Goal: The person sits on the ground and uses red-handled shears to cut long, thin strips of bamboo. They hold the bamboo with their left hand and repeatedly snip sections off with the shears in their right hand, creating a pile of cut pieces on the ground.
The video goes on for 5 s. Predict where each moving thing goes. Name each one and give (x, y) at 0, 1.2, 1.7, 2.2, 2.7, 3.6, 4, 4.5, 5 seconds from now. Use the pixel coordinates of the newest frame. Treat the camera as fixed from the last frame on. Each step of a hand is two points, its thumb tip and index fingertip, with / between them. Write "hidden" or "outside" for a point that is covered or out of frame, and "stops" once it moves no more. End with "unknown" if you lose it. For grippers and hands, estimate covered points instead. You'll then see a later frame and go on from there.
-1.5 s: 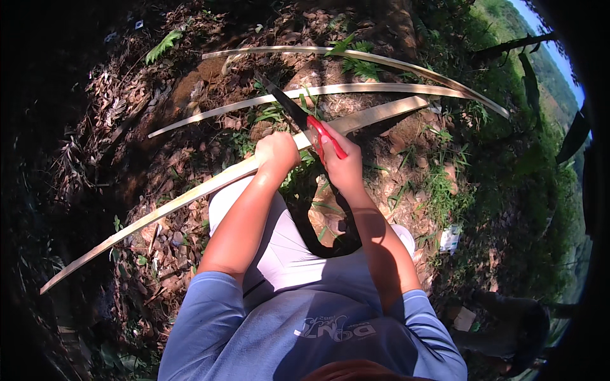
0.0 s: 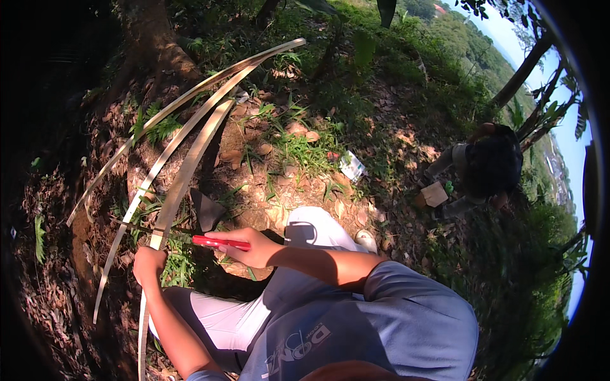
red-handled hand saw: (186, 237) (209, 241) (153, 231) (187, 238) (179, 236) (235, 248) (149, 229) (219, 240) (139, 225)
long wide bamboo strip: (151, 267) (152, 265) (150, 266) (154, 266) (152, 269) (154, 286) stops
right hand: (221, 249)/(206, 235) (251, 253)/(235, 238) (183, 237)/(171, 225) (226, 249)/(213, 235) (217, 247)/(204, 234) (291, 257)/(274, 243) (178, 230)/(170, 219) (272, 246)/(262, 232) (164, 226)/(159, 216)

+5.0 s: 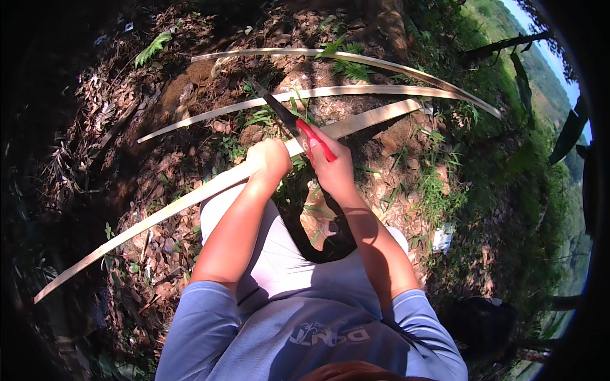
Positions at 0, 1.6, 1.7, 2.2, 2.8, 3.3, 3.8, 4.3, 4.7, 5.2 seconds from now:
red-handled hand saw: (290, 121) (338, 200) (339, 198) (287, 119) (343, 195) (346, 197) (341, 200) (340, 189) (314, 156) (316, 165)
long wide bamboo strip: (235, 174) (226, 180) (226, 179) (223, 178) (226, 175) (222, 175) (228, 169) stops
right hand: (313, 144)/(312, 132) (376, 250)/(374, 231) (376, 245)/(374, 227) (314, 147)/(311, 133) (384, 243)/(380, 224) (391, 237)/(386, 220) (379, 246)/(374, 228) (381, 228)/(377, 210) (345, 182)/(342, 166) (346, 204)/(344, 185)

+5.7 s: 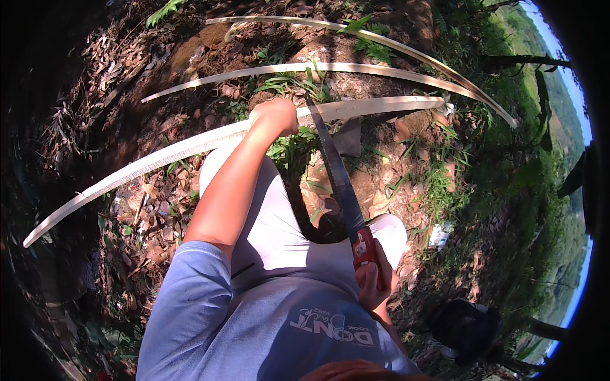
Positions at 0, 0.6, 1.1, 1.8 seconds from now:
red-handled hand saw: (344, 192) (313, 95) (348, 188) (311, 90)
right hand: (372, 261)/(375, 241) (335, 127)/(336, 111) (376, 248)/(375, 227) (334, 115)/(334, 104)

